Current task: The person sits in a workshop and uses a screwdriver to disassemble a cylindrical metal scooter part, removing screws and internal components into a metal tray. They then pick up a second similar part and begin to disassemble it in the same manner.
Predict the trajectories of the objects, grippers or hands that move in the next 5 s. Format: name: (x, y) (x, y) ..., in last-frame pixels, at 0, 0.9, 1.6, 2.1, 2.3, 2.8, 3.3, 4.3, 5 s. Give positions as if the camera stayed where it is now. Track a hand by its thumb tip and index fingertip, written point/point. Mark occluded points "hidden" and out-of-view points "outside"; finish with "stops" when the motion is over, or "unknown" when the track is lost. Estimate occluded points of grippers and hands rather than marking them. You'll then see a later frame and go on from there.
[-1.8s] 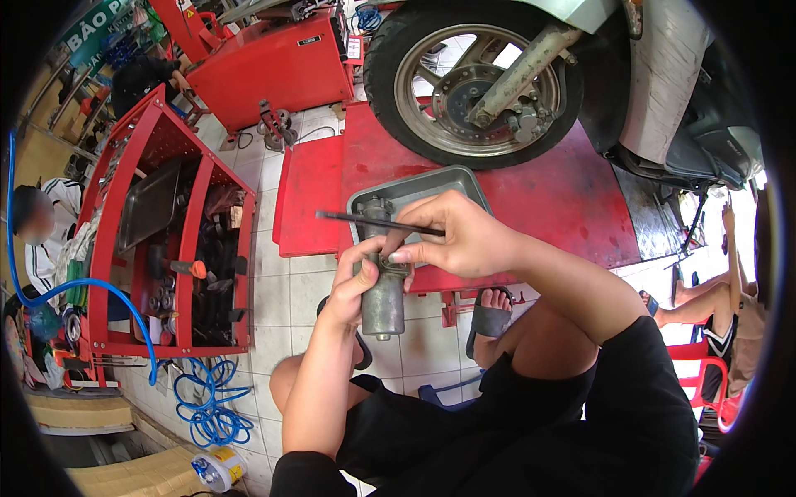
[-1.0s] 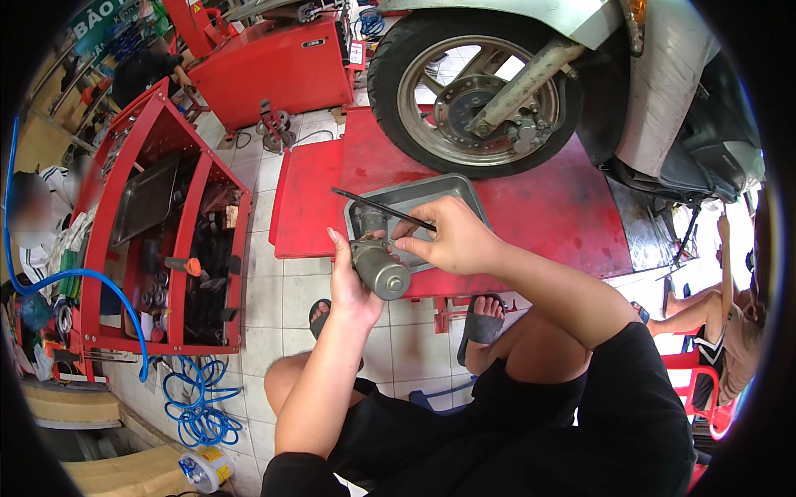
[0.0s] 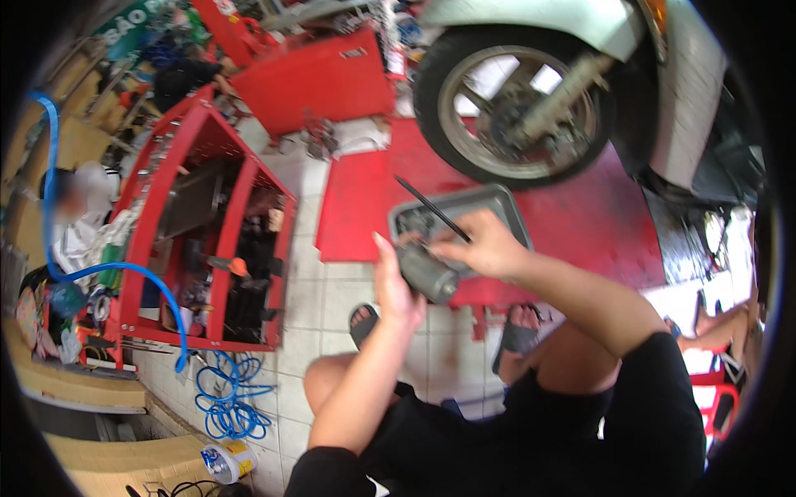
thin black screwdriver shaft: (434, 210) (426, 213) (427, 220) (430, 216) (431, 215) (427, 221) (421, 236) (416, 213) (408, 210)
left hand: (372, 242)/(417, 238) (370, 240)/(412, 237) (382, 241)/(421, 236) (384, 241)/(422, 237) (389, 238)/(426, 236) (386, 241)/(423, 238) (365, 245)/(409, 235) (374, 241)/(413, 237) (355, 235)/(399, 231)
right hand: (439, 254)/(437, 248) (426, 249)/(436, 253) (431, 246)/(441, 250) (431, 247)/(441, 249) (435, 247)/(443, 249) (432, 249)/(439, 250) (414, 247)/(435, 249) (421, 244)/(431, 253) (411, 244)/(424, 250)

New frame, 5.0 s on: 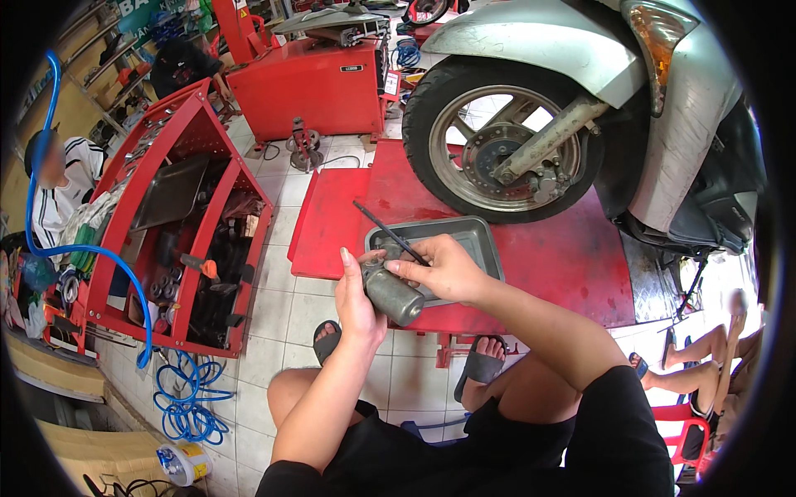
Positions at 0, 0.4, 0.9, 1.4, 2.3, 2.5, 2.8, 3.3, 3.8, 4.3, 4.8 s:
thin black screwdriver shaft: (392, 234) (395, 227) (385, 227) (388, 227) (395, 223) (388, 227) (388, 226) (398, 207) (463, 239) (459, 261) (430, 247)
right hand: (392, 267)/(403, 275) (390, 263)/(398, 270) (386, 262)/(391, 267) (387, 259)/(392, 266) (388, 260)/(392, 269) (388, 260)/(393, 268) (389, 258)/(392, 266) (406, 234)/(400, 246) (439, 245)/(425, 243) (426, 277)/(413, 268) (412, 267)/(407, 245)

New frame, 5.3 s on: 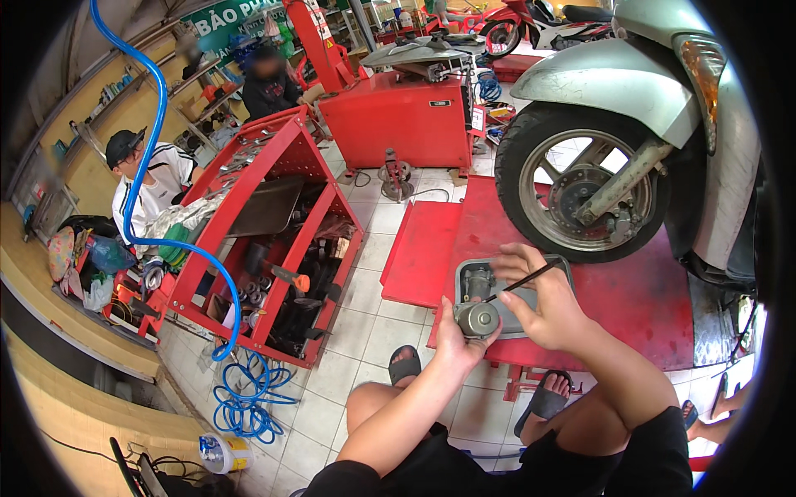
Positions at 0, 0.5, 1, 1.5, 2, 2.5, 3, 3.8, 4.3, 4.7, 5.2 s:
cylindrical metal starter motor: (478, 319) (472, 319) (465, 320) (472, 320) (476, 322) (471, 320) (464, 315) (438, 294) (443, 290) (459, 288) (486, 308)
thin black screwdriver shaft: (520, 282) (532, 280) (530, 294) (532, 291) (536, 296) (520, 293) (522, 291) (554, 288) (563, 295) (556, 257) (503, 297)
left hand: (441, 299)/(477, 299) (435, 292)/(470, 292) (424, 291)/(461, 289) (429, 294)/(465, 291) (432, 293)/(469, 292) (431, 297)/(460, 295) (426, 291)/(456, 287) (403, 285)/(433, 278) (410, 287)/(431, 272) (419, 281)/(443, 267) (456, 288)/(477, 280)
right hand: (504, 285)/(503, 266) (508, 293)/(505, 285) (502, 304)/(506, 272) (503, 305)/(503, 289) (498, 306)/(503, 287) (506, 304)/(504, 294) (504, 303)/(499, 293) (550, 295)/(545, 284) (550, 305)/(550, 296) (549, 264)/(549, 256) (493, 306)/(486, 295)

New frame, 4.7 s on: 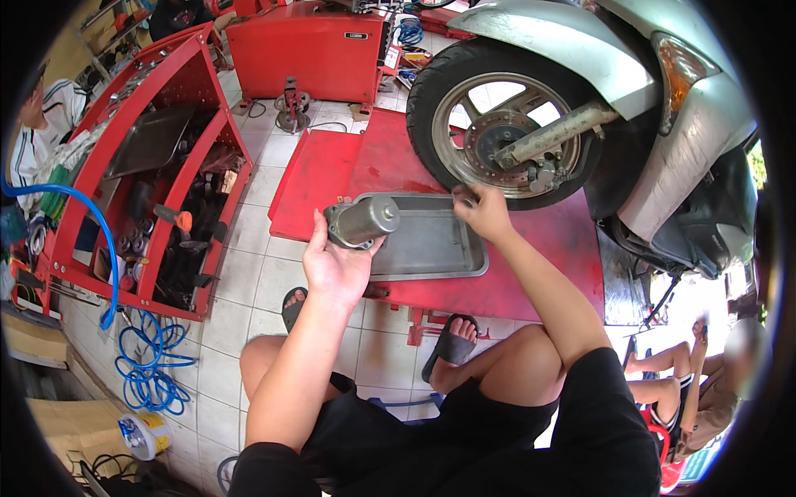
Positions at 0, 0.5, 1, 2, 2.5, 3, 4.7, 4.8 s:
cylindrical metal starter motor: (362, 220) (392, 244) (392, 242) (390, 244) (389, 242) (390, 245) (417, 254) (417, 253)
thin black screwdriver shaft: (468, 198) (417, 230) (415, 232) (417, 229) (417, 231) (420, 233) (468, 226) (469, 225)
left hand: (316, 211)/(344, 196) (358, 220)/(382, 212) (358, 222)/(380, 210) (359, 223)/(384, 211) (362, 223)/(385, 211) (361, 221)/(385, 209) (382, 228)/(412, 222) (382, 228)/(412, 222)
right hand: (459, 204)/(460, 196) (405, 241)/(397, 228) (404, 242)/(395, 233) (393, 245)/(399, 229) (393, 249)/(399, 229) (395, 252)/(400, 233) (464, 232)/(450, 227) (466, 231)/(453, 225)

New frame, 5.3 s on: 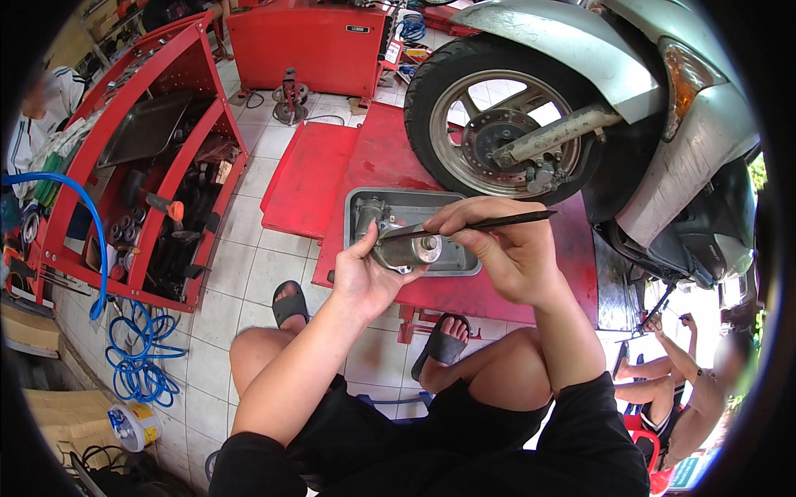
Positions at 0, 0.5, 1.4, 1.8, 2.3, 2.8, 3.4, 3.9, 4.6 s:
thin black screwdriver shaft: (468, 226) (451, 220) (449, 212) (447, 213) (442, 209) (446, 216) (448, 215) (444, 218) (442, 218)
right hand: (460, 235)/(448, 228) (431, 233)/(429, 202) (428, 224)/(425, 205) (429, 226)/(425, 199) (422, 221)/(422, 194) (425, 227)/(427, 182) (424, 226)/(418, 195) (417, 235)/(417, 228) (409, 233)/(413, 224)

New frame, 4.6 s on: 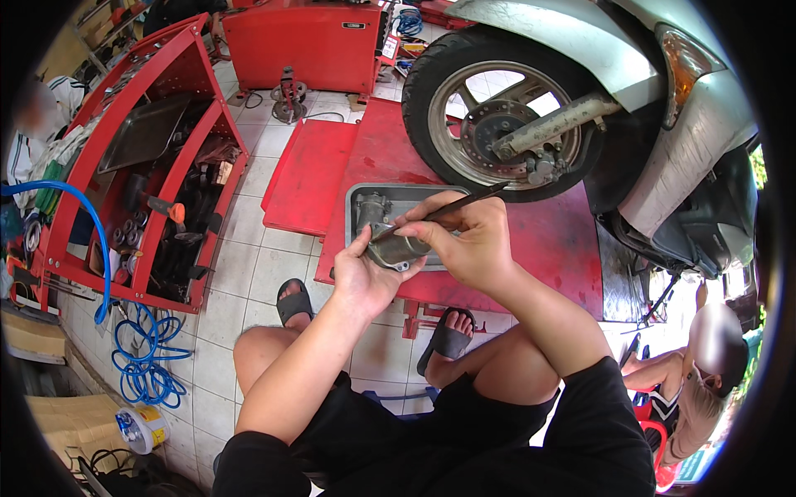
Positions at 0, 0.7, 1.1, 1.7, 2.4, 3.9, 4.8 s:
cylindrical metal starter motor: (397, 247) (357, 215) (356, 219) (356, 211) (368, 212) (363, 208) (362, 208)
thin black screwdriver shaft: (440, 211) (457, 222) (461, 227) (427, 205) (408, 218) (403, 224) (400, 226)
left hand: (366, 224)/(395, 216) (327, 211)/(346, 198) (325, 208)/(350, 193) (322, 209)/(346, 189) (330, 209)/(359, 190) stops
right hand: (408, 228)/(411, 218) (455, 228)/(457, 220) (454, 233)/(458, 226) (397, 236)/(406, 221) (377, 249)/(387, 229) (379, 242)/(388, 226) (378, 241)/(386, 226)

